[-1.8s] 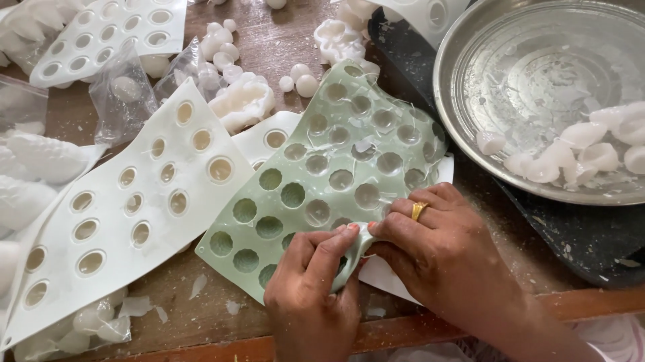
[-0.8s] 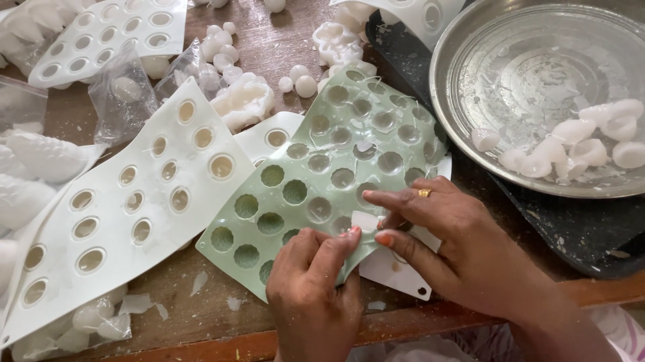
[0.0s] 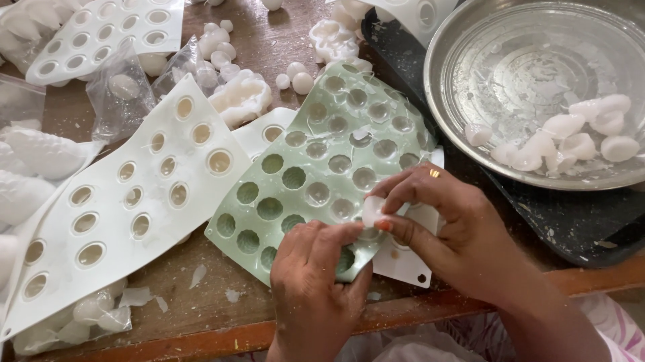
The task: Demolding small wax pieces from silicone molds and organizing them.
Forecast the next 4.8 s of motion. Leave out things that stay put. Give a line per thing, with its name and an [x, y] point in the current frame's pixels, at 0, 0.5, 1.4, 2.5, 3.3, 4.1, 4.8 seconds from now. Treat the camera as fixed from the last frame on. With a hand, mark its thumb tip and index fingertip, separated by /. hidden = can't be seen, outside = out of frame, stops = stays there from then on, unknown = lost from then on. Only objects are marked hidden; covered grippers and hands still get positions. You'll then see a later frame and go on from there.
green silicone mold: [324, 181] [323, 181] [349, 207] [360, 220] [366, 228] [359, 219] [377, 223]
small white wax cone: [317, 192] [317, 192] [317, 192] hidden [368, 236] [362, 243] [425, 160]
left hand: [369, 258]/[356, 226] [384, 264]/[361, 229] [324, 240]/[280, 212] [343, 246]/[325, 204] [347, 252]/[323, 196] [337, 236]/[320, 203] [357, 251]/[296, 193]
right hand: [387, 223]/[392, 213] [541, 122]/[583, 90] [425, 266]/[418, 265] [372, 280]/[346, 219] [363, 269]/[352, 218] [366, 251]/[344, 224] [546, 123]/[608, 56]

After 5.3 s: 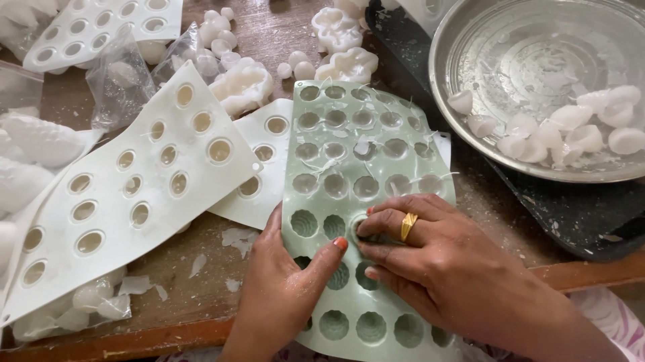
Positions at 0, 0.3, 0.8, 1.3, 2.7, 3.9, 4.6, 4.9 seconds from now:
bunch of thin wax flakes: [239, 239] [239, 239] [235, 250] [232, 259] [240, 266] [244, 290] [223, 305] [231, 309]
left hand: [343, 244]/[323, 204] [334, 254]/[312, 194] [248, 245]/[235, 261] [247, 273]/[216, 250] [254, 278]/[234, 255] [254, 295]/[236, 290] [234, 315]/[206, 306] [238, 317]/[214, 312]
right hand: [366, 279]/[357, 252] [368, 277]/[364, 242] [389, 263]/[372, 236] [383, 253]/[377, 235] [380, 257]/[375, 235] stops

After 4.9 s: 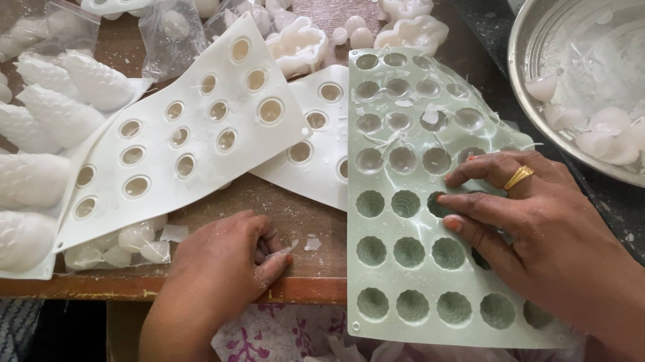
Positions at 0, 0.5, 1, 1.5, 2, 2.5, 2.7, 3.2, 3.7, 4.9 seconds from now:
green silicone mold: [437, 191] [437, 191] [437, 191] [419, 208] [432, 202] [432, 190] [431, 192] [423, 174] [423, 164] [405, 192]
small white wax cone: hidden hidden hidden hidden hidden hidden [506, 158] [506, 158] [506, 158] [454, 200]
bunch of thin wax flakes: [280, 252] [305, 247] [304, 245] [484, 131] hidden hidden hidden hidden hidden hidden
left hand: [286, 261]/[263, 253] [313, 260]/[303, 238] [314, 254]/[297, 235] [500, 151]/[477, 126] [508, 90]/[502, 55] [366, 159]/[346, 158] [358, 158]/[348, 154] [326, 146]/[354, 99] [235, 148]/[358, 121] [338, 191]/[349, 192]
right hand: [450, 227]/[445, 206] [448, 230]/[444, 208] [447, 225]/[446, 206] [424, 241]/[423, 221] [456, 244]/[444, 210] [486, 186]/[486, 163] [475, 189]/[476, 164] [441, 233]/[450, 172] [467, 198]/[479, 162] [432, 225]/[450, 181]

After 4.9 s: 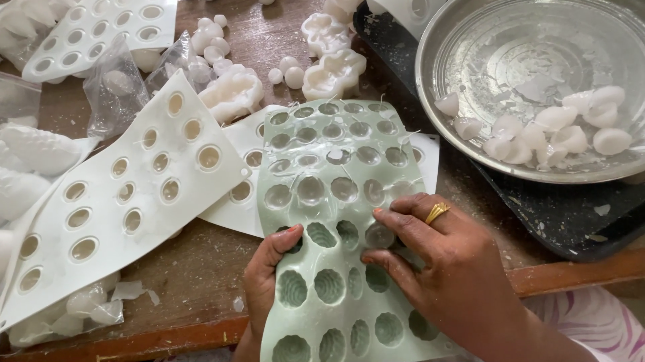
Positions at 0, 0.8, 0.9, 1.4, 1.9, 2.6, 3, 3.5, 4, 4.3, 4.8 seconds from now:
green silicone mold: [348, 229] [351, 227] [352, 223] [341, 229] [378, 243] [386, 238] stops
small white wax cone: [379, 236] [392, 226] [395, 223] [543, 116] hidden hidden hidden hidden hidden hidden hidden
small white wax cone with wick: [277, 196] [277, 196] [277, 196] [277, 196] [277, 196] [319, 223] [337, 235] [341, 240] [341, 244] [341, 244] [347, 239]
left hand: [289, 237]/[300, 236] [296, 228]/[320, 221] [300, 227]/[327, 219] [277, 216]/[298, 204] [308, 237]/[308, 209] [326, 243]/[321, 231] [324, 236]/[314, 231] [329, 238]/[320, 232] [328, 232]/[330, 227] [335, 232]/[333, 218] [332, 231]/[328, 208]
right hand: [373, 259]/[381, 214] [391, 252]/[379, 211] [404, 245]/[386, 208] [518, 129]/[559, 99] [373, 254]/[369, 212] [337, 271]/[333, 230] [341, 258]/[348, 221] [342, 260]/[336, 218] [346, 260]/[341, 224] [349, 259]/[348, 229] [354, 258]/[346, 222]

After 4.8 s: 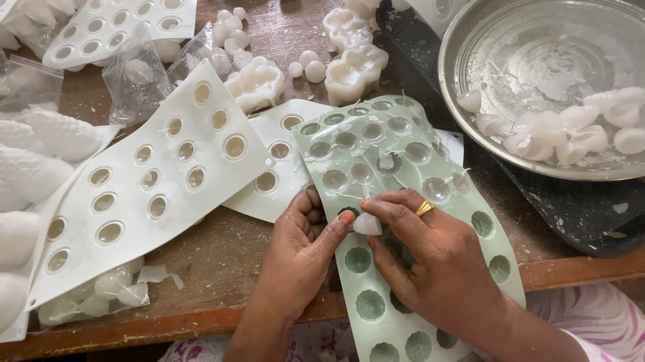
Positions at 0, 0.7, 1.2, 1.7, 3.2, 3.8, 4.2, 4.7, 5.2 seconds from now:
small white wax cone with wick: [367, 223] [408, 196] [349, 139] stops
small white wax cone with wick: [346, 170] [346, 170] [346, 170] [372, 207] [387, 215] [388, 215] [401, 206] [433, 181] hidden
left hand: [350, 216]/[344, 195] [342, 221]/[339, 186] [349, 219]/[341, 188] [365, 225]/[355, 195] [363, 225]/[353, 196] [362, 221]/[350, 186] [358, 221]/[348, 187] [370, 228]/[357, 188] [374, 226]/[360, 190]
right hand: [372, 243]/[367, 206] [422, 211]/[408, 183] [429, 205]/[423, 159] [381, 236]/[379, 195] [386, 232]/[389, 199] [392, 241]/[397, 205] [405, 230]/[404, 196] [443, 202]/[452, 165] [528, 125]/[559, 102]

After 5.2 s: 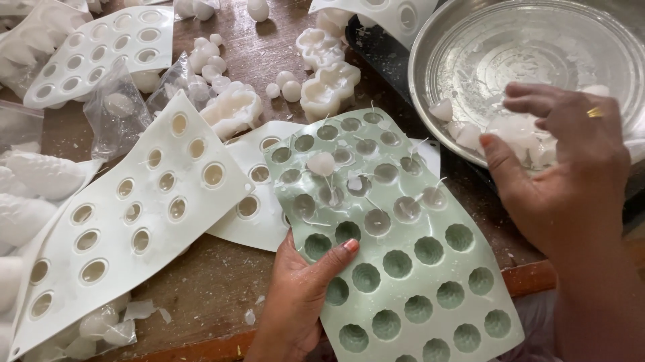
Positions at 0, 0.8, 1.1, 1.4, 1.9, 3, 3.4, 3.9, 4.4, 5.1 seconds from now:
green silicone mold: [383, 241] [382, 239] [382, 240] [377, 239] [377, 241] [351, 248] [335, 248] [352, 244] [345, 253] [347, 254]
small white wax cone with wick: [377, 221] [377, 222] [377, 229] [379, 232] [381, 233] [479, 190] hidden hidden hidden hidden
left hand: [353, 244]/[339, 208] [348, 239]/[345, 203] [365, 246]/[345, 204] [362, 251]/[343, 209] [359, 248]/[353, 216] [310, 260]/[310, 243] [286, 252]/[311, 222] [338, 244]/[332, 224] [288, 252]/[246, 228] [337, 273]/[316, 230]
right hand: [490, 133]/[515, 110] [376, 249]/[377, 207] [378, 257]/[381, 215] [376, 261]/[385, 213] [379, 257]/[374, 211] [463, 215]/[466, 201] [367, 253]/[369, 206] [362, 247]/[365, 198] [468, 154]/[508, 88] [399, 239]/[407, 207]

